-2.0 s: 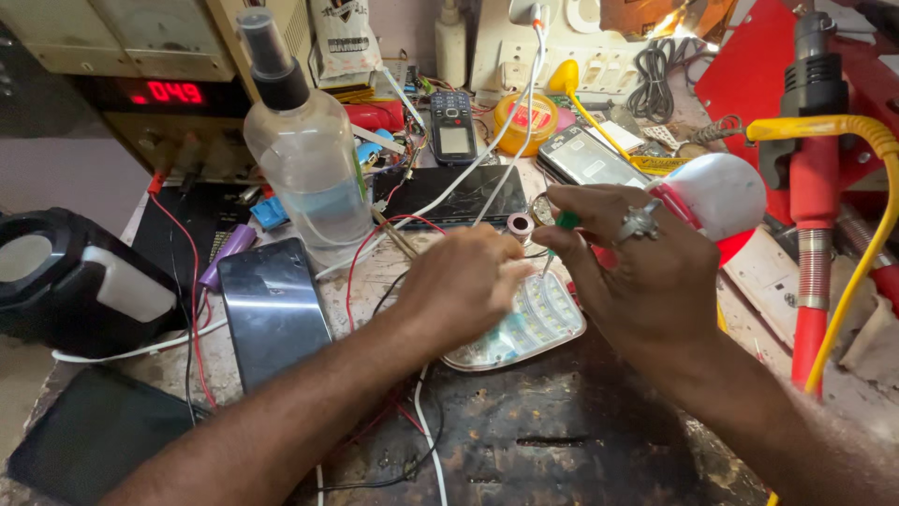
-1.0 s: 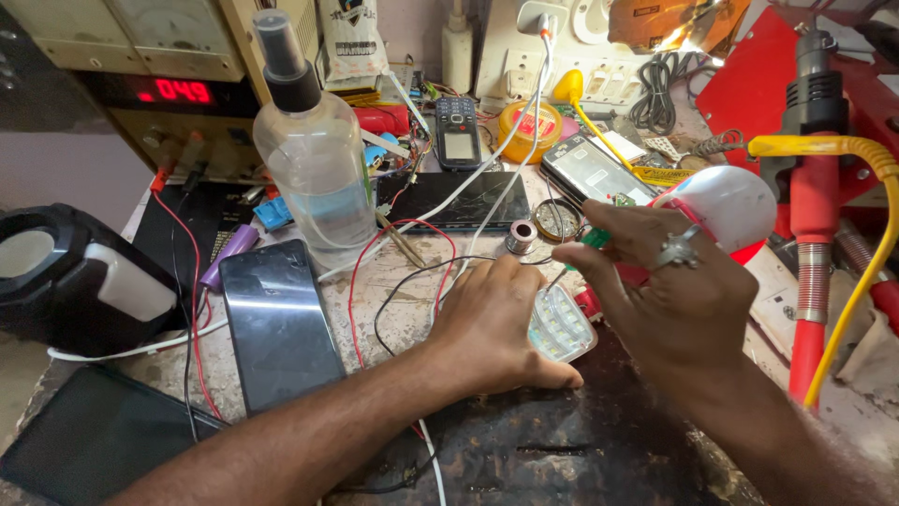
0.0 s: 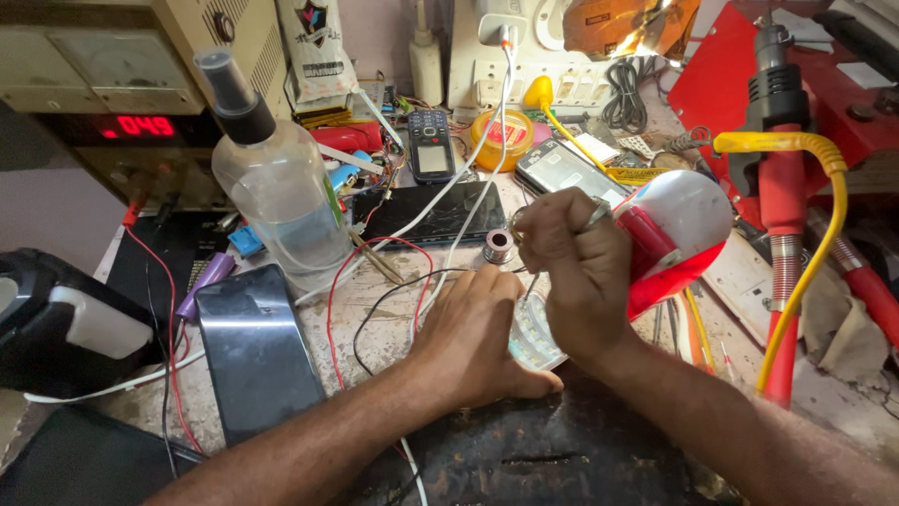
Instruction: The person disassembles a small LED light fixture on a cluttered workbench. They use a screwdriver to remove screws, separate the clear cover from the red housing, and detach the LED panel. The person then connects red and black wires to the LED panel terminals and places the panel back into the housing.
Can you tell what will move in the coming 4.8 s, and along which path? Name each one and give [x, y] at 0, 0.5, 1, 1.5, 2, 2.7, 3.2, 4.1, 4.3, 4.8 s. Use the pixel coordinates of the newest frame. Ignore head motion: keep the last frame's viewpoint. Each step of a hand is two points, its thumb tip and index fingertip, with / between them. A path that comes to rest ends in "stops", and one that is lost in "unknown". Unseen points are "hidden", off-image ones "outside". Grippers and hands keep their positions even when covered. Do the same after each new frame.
green-handled screwdriver: [539, 270] [531, 276] [527, 272] [532, 270] [534, 265] [533, 242] [528, 271] [529, 251] [530, 246] [523, 272]
clear plastic lamp cover: [523, 337] [519, 342] [507, 358] stops
left hand: [549, 389]/[511, 295] [554, 392]/[513, 290] [534, 327]/[505, 307] [536, 322]/[513, 300] [536, 323]/[513, 302] [527, 307]/[512, 304] [529, 300]/[517, 298] stops
right hand: [549, 212]/[525, 236] [523, 236]/[503, 250] [524, 253]/[511, 213] [528, 253]/[514, 212] [536, 246]/[516, 201] [510, 249]/[520, 221] [523, 250]/[508, 210] [508, 267]/[506, 237] [525, 262]/[517, 208] [528, 254]/[502, 219]

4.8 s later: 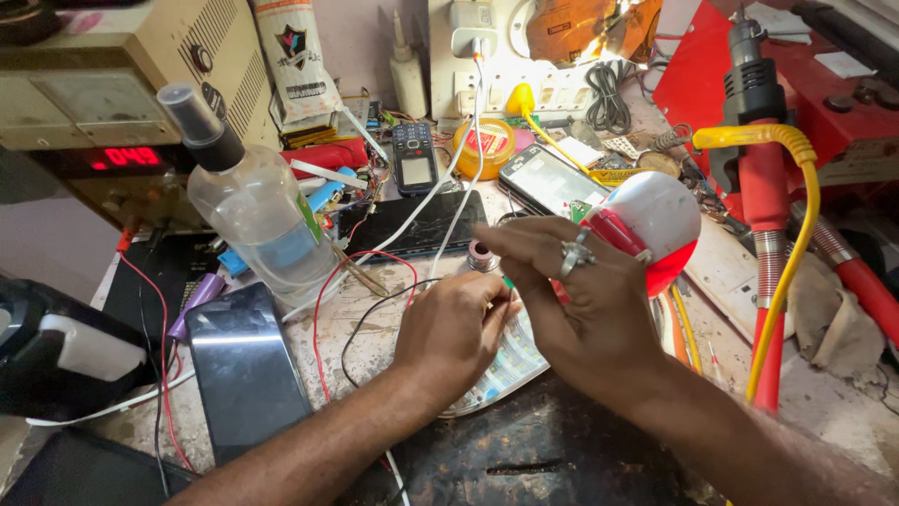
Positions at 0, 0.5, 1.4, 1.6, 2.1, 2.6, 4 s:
green-handled screwdriver: [508, 280] [510, 261] hidden hidden hidden [526, 274] [481, 284]
red and white folding LED lamp: [620, 252] [615, 250] [603, 244] [593, 246] [602, 246] [602, 254] [602, 270]
clear plastic lamp cover: [503, 363] [494, 365] [473, 372] [468, 374] [474, 365] [481, 360] [485, 352]
left hand: [516, 307]/[502, 305] [507, 302]/[499, 295] [490, 311]/[484, 294] [481, 304]/[476, 296] [493, 299]/[486, 300] [508, 295]/[495, 285] [466, 431]/[435, 342]
right hand: [513, 261]/[485, 228] [495, 265]/[483, 234] [488, 260]/[482, 229] [480, 264]/[481, 235] [496, 259]/[502, 229] [517, 253]/[536, 225] [472, 292]/[476, 249]

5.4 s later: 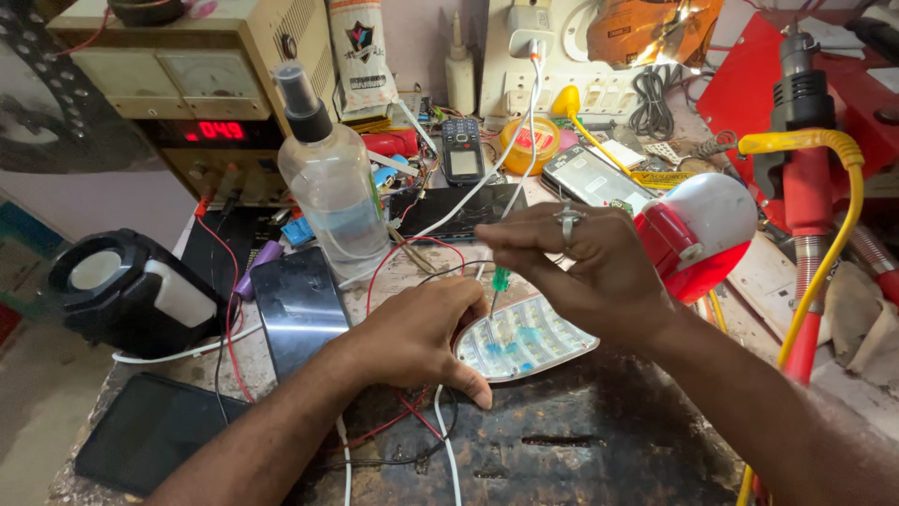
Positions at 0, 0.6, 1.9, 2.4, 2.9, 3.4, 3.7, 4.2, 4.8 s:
green-handled screwdriver: [500, 280] [488, 283] [504, 280] [507, 285] [506, 261] [505, 272] [497, 266] [535, 255] [529, 320]
clear plastic lamp cover: [525, 337] [515, 355] [523, 345] [523, 345] [523, 344] stops
left hand: [486, 408]/[473, 322] [500, 366]/[489, 316] [494, 347]/[491, 328] [492, 339]/[493, 326] [495, 327]/[494, 321] [496, 328]/[496, 318] [493, 328]/[485, 320] [498, 318]/[485, 311] [512, 282]/[495, 272]
right hand: [496, 259]/[480, 227] [484, 298]/[468, 263] [509, 272]/[485, 233] [501, 270]/[491, 234] [507, 275]/[494, 233] [518, 267]/[485, 236] [511, 272]/[488, 233] [540, 241]/[527, 213] [526, 318]/[526, 274]

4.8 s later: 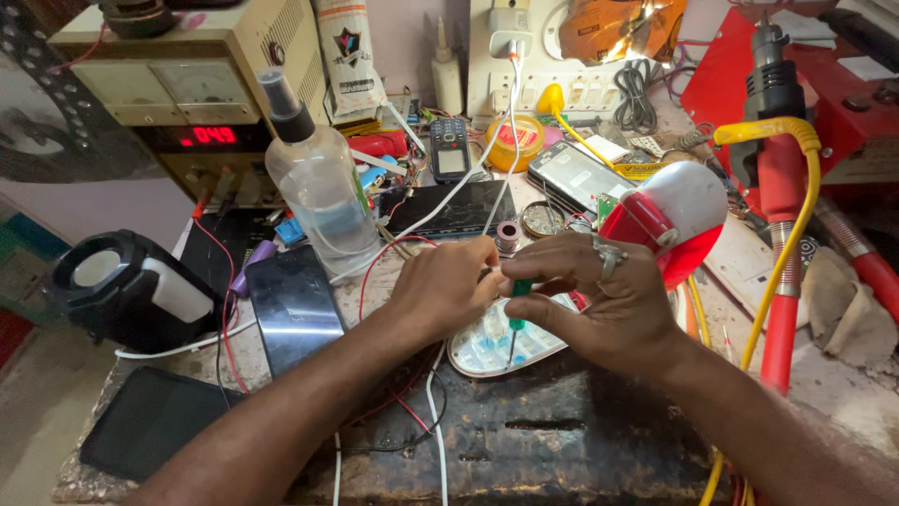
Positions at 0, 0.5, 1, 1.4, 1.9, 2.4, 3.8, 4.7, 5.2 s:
green-handled screwdriver: [517, 312] [519, 314] [524, 309] [522, 313] [519, 318] [525, 319] [521, 321] [522, 333] [570, 260]
red and white folding LED lamp: [638, 245] [638, 245] [646, 247] [649, 250] [660, 258] [656, 257] [658, 260] [656, 259] [662, 253]
clear plastic lamp cover: [508, 335] [510, 332] [515, 322] [516, 322] [520, 326] [521, 326] [533, 327] [532, 328] [532, 336]
left hand: [505, 278]/[488, 269] [491, 402]/[506, 327] [496, 380]/[508, 320] [501, 382]/[529, 315] [492, 388]/[507, 339] [508, 386]/[509, 340] [503, 367]/[510, 352] [499, 369]/[513, 353] [511, 310]/[506, 300]
right hand: [514, 310]/[512, 268] [514, 318]/[513, 269] [510, 331]/[521, 280] [512, 339]/[511, 308] [533, 314]/[510, 284] [520, 315]/[506, 270] [542, 335]/[514, 299] [526, 350]/[507, 319] [595, 253]/[592, 217]

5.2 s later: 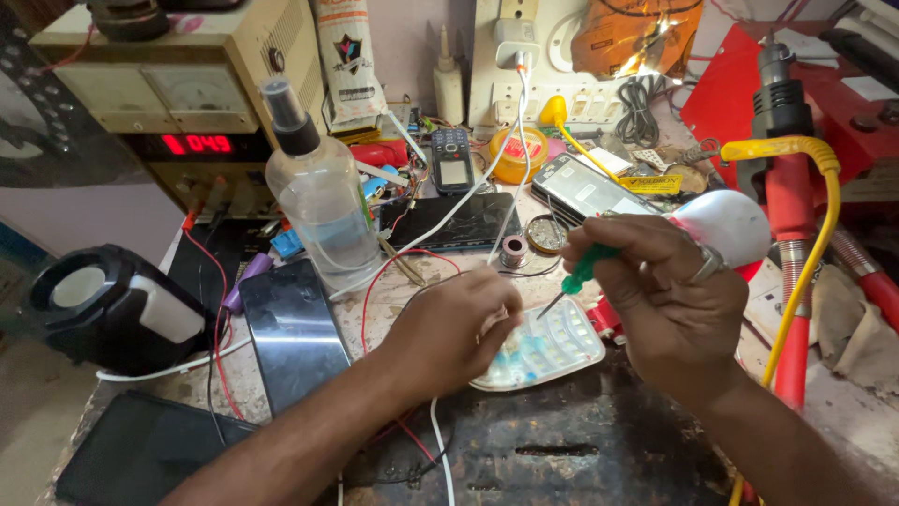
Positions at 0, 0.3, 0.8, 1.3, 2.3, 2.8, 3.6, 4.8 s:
green-handled screwdriver: [576, 275] [560, 279] [521, 326] [497, 339] [479, 335] [476, 355] [483, 355] [495, 340]
red and white folding LED lamp: [671, 270] [671, 270] [665, 280] [663, 283] [657, 286] [657, 287] [662, 282] [660, 275]
clear plastic lamp cover: [538, 344] [538, 344] [530, 369] stops
left hand: [513, 324]/[507, 314] [506, 311]/[501, 302] [492, 375]/[493, 344] [503, 372]/[476, 347] [495, 366]/[498, 325] [492, 377]/[514, 332] [470, 402]/[477, 371] [468, 397]/[471, 380]
right hand: [601, 268]/[600, 232] [567, 275]/[578, 241] [528, 327]/[528, 287] [509, 352]/[509, 303] [482, 364]/[468, 320] [479, 359]/[455, 327] [488, 362]/[474, 326] [515, 341]/[483, 293]

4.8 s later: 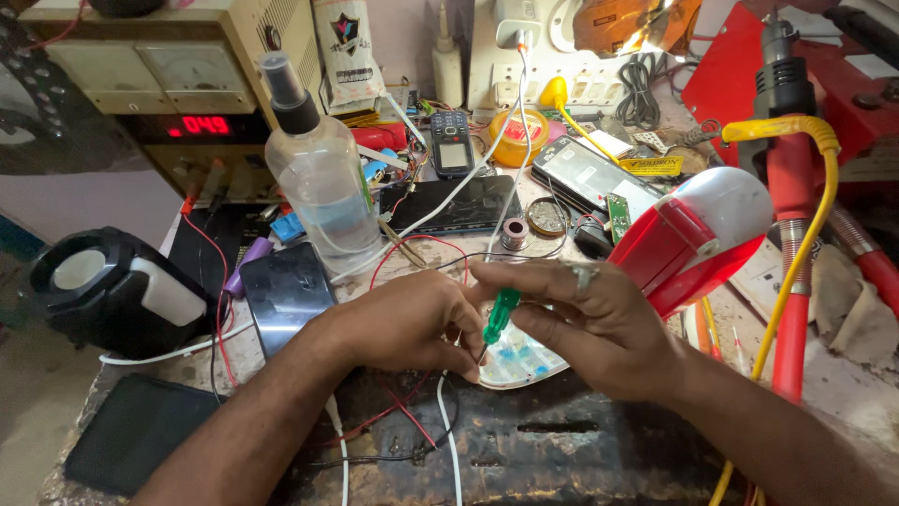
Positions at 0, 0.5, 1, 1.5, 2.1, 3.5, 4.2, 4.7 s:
green-handled screwdriver: [496, 323] [685, 388] [628, 370] [628, 378] stops
red and white folding LED lamp: [660, 257] [652, 266] [641, 257] [641, 257] [641, 257] [629, 251] [628, 249] [603, 248]
clear plastic lamp cover: [527, 347] [540, 334] [535, 333] [541, 321] [544, 276] [453, 282] stops
left hand: [469, 380]/[472, 364] [472, 369]/[462, 352] [503, 301]/[476, 296] [571, 365]/[517, 275] [577, 327]/[528, 250] [562, 387]/[552, 275] [548, 402]/[541, 241] [567, 342]/[549, 284]
right hand: [516, 324]/[484, 277] [711, 396]/[736, 353] [627, 435]/[616, 386] [624, 436]/[614, 374] [627, 440]/[620, 370] [641, 359]/[650, 346] [697, 358]/[717, 360] [699, 408]/[717, 374]

